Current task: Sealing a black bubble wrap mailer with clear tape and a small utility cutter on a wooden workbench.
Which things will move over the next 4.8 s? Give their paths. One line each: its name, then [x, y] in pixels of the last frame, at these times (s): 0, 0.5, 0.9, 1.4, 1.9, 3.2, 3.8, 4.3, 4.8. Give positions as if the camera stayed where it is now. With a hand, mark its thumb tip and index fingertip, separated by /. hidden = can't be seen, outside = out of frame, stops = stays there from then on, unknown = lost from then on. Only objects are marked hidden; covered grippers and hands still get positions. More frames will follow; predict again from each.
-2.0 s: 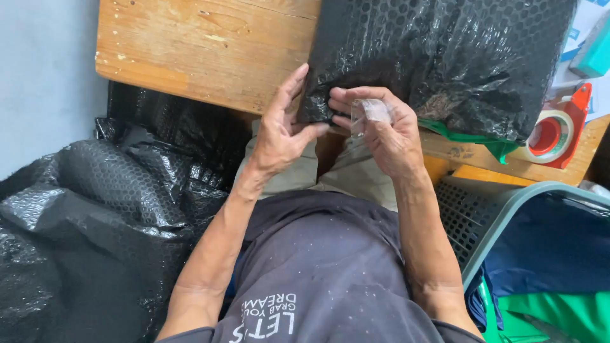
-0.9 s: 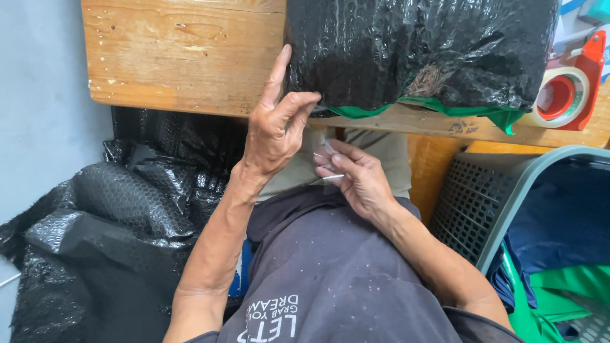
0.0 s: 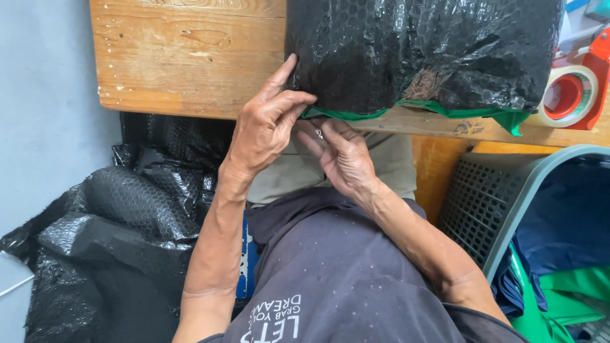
black bubble wrap mailer: [421, 46] [422, 46] [421, 46] [412, 44] [409, 38] [400, 8] outside [411, 0] [412, 4]
strip of clear tape: [318, 133] [320, 148] [321, 157] [314, 152] [311, 148] hidden hidden hidden hidden
left hand: [303, 106]/[313, 101] [303, 108]/[280, 70] [303, 109]/[292, 75] [322, 108]/[274, 64] [304, 112]/[321, 101] [304, 110]/[288, 106] [302, 103]/[291, 97] [303, 82]/[292, 92] [312, 106]/[289, 91]
right hand: [326, 127]/[326, 131] [335, 130]/[324, 124] [327, 162]/[335, 140] [327, 158]/[321, 154] [326, 141]/[319, 138] [325, 74]/[359, 67] [307, 65]/[338, 33] [326, 88]/[338, 29] [320, 110]/[334, 25]

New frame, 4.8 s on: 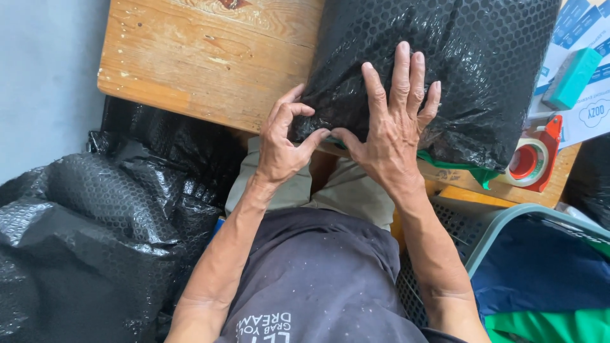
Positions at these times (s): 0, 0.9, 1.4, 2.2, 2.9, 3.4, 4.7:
black bubble wrap mailer: [434, 65] [434, 66] [434, 68] [430, 76] [428, 76] [371, 64] [380, 73]
left hand: [328, 131]/[311, 113] [324, 126]/[312, 113] [317, 103]/[307, 111] [299, 97]/[324, 92] [350, 102]/[312, 54] [296, 80]/[271, 33] [451, 155]/[443, 154]
right hand: [333, 135]/[366, 66] [329, 114]/[370, 67] [344, 100]/[362, 64] [370, 100]/[415, 50] [473, 98]/[544, 62] [453, 106]/[487, 67] [437, 171]/[477, 149]

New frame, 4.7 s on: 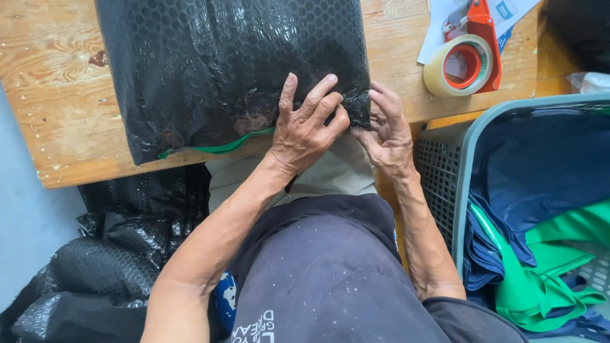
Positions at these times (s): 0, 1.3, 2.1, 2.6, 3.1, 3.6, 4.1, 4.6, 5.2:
black bubble wrap mailer: [238, 62] [236, 42] [238, 35] [229, 34] [233, 69] stops
red tape dispenser with tape roll: [464, 59] [464, 59] [464, 59] [464, 59] [452, 94] [375, 163] [354, 178] [337, 190] [346, 200]
strip of clear tape: hidden hidden hidden hidden hidden hidden hidden [305, 167] [287, 176]
left hand: [348, 109]/[341, 111] [341, 95]/[338, 105] [347, 86]/[345, 96] [352, 113]/[349, 110] [357, 116]/[367, 89] [324, 139]/[341, 125] [322, 157]/[315, 141] [296, 157]/[279, 140] [263, 157]/[248, 141]

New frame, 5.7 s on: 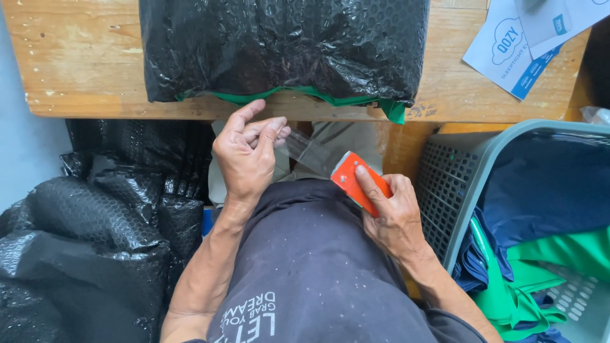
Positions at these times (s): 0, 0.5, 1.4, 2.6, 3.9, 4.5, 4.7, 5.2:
red tape dispenser with tape roll: [362, 183] [357, 185] [350, 179] [321, 159] [535, 73] [528, 76] stops
strip of clear tape: [309, 150] [306, 149] [300, 140] hidden [387, 143] [391, 157] [375, 178] [410, 166]
left hand: [280, 120]/[266, 102] [277, 120]/[260, 98] [266, 111]/[246, 89] [360, 180]/[379, 157] [363, 126]/[342, 81] [403, 244]/[406, 216] [397, 253]/[408, 227] [397, 238]/[412, 224]
right hand: [369, 194]/[355, 172] [369, 193]/[353, 174] [365, 188]/[346, 170] [332, 182]/[323, 159] [532, 84]/[556, 41] [412, 158]/[365, 166] [391, 163]/[357, 173] [417, 156]/[399, 156]

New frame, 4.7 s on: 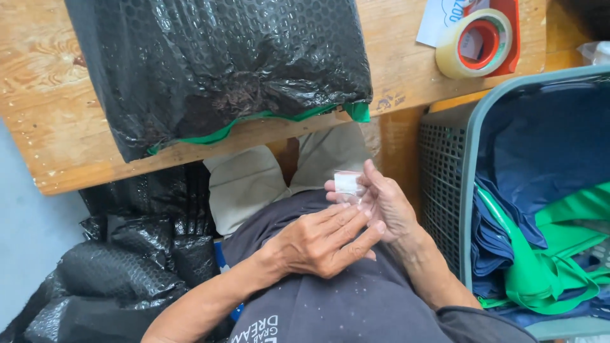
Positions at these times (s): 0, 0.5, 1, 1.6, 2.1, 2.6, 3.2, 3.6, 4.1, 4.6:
black bubble wrap mailer: [224, 55] [224, 55] [224, 55] [224, 55] [222, 47] [217, 51] [220, 54] [225, 50] [227, 45] [221, 38]
strip of clear tape: [349, 183] [383, 162] [379, 149] [384, 136] [386, 133] [370, 136] [369, 144] [373, 151] [372, 152] [369, 146]
left hand: [379, 256]/[382, 228] [381, 239]/[395, 221] [389, 253]/[408, 231] [380, 142]/[351, 126] [325, 111]/[325, 112] [326, 113]/[320, 116] [339, 107]/[355, 101] [345, 105]/[354, 102] [339, 109]/[346, 110] [343, 100]/[335, 114]
right hand: [368, 162]/[339, 179] [392, 149]/[376, 152] [395, 138]/[378, 141] [413, 132]/[396, 126] [399, 121]/[383, 117] [379, 123]/[363, 123] [384, 132]/[370, 137] [391, 132]/[373, 140] [390, 128]/[374, 136] [381, 126]/[366, 135]

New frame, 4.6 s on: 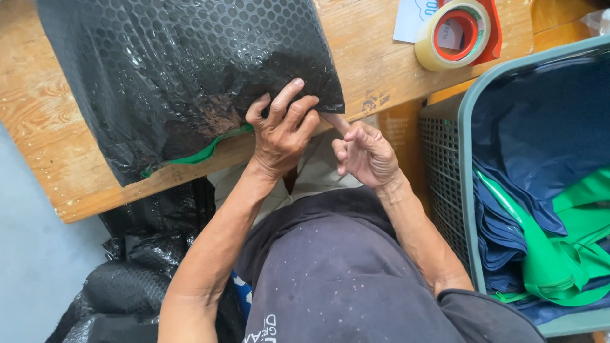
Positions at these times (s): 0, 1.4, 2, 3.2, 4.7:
strip of clear tape: [351, 151] [344, 138] [323, 129] [323, 123] [317, 123]
left hand: [317, 109]/[314, 124] [312, 108]/[314, 108] [309, 108]/[313, 106] [318, 123]/[307, 119] [312, 115]/[307, 120]
right hand: [360, 130]/[346, 140] [355, 121]/[345, 120] [320, 107]/[316, 107] [333, 103]/[318, 106] [318, 125]/[330, 95]

